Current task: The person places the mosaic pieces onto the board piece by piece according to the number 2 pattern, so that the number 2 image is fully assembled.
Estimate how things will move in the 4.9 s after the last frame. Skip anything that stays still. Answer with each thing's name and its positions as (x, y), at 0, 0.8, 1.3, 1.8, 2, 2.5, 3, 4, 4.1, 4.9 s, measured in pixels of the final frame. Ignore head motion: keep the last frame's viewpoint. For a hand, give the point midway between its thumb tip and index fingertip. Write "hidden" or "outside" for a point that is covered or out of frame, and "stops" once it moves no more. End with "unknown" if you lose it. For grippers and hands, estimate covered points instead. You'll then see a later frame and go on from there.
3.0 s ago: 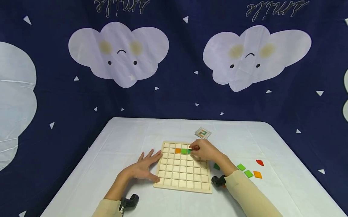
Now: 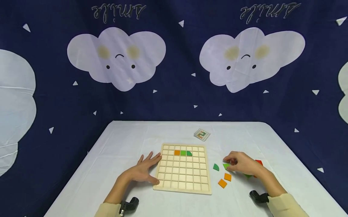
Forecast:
light green square tile: (226, 166) (227, 165) (224, 162) (219, 161) (215, 160) (207, 158) (201, 156) (193, 159) (192, 159) (190, 159)
right hand: (225, 166) (226, 166) (224, 164) (218, 162) (214, 160) (206, 158) (200, 156) (192, 160) (191, 161) (188, 160)

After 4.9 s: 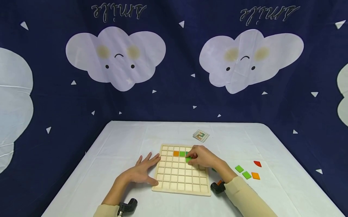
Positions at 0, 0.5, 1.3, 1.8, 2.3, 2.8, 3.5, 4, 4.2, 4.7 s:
right hand: (187, 161) (187, 161) (192, 159) (197, 159) (203, 162) (212, 167) (215, 171) stops

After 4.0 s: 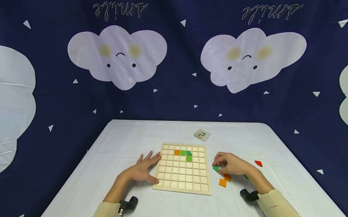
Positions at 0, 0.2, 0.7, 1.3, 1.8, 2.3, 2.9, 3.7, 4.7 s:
dark green quarter-circle tile: (216, 168) (216, 168) (215, 169) (214, 166) (210, 164) (204, 162) (198, 161) (191, 163) (188, 165)
right hand: (216, 170) (215, 170) (215, 171) (213, 167) (209, 165) (202, 163) (196, 162) (190, 165) (188, 165)

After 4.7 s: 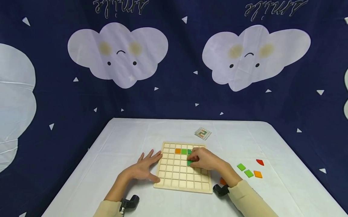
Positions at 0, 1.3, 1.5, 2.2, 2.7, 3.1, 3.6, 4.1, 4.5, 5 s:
right hand: (189, 164) (202, 159) (205, 160) (218, 157) (226, 158) (231, 161) (236, 163) (239, 166) (240, 166) (236, 164)

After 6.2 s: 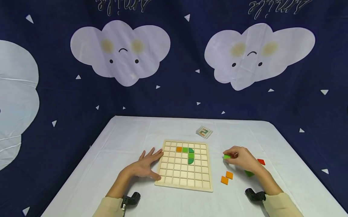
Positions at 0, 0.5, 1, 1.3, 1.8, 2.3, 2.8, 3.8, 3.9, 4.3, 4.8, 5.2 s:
light green square tile: (227, 157) (221, 156) (216, 156) (212, 156) (206, 154) (201, 155) (195, 156) (185, 158) (184, 158) (184, 159) stops
right hand: (225, 158) (219, 157) (214, 157) (210, 156) (205, 155) (199, 156) (193, 157) (183, 159) stops

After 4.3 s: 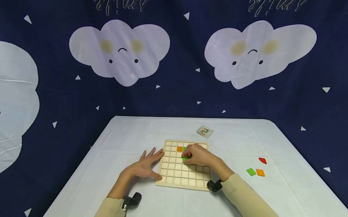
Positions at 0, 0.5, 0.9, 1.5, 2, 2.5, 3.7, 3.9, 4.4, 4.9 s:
right hand: (183, 161) (183, 162) (184, 160) (192, 156) (202, 154) (211, 155) (226, 155) (228, 155) (231, 155) (239, 155)

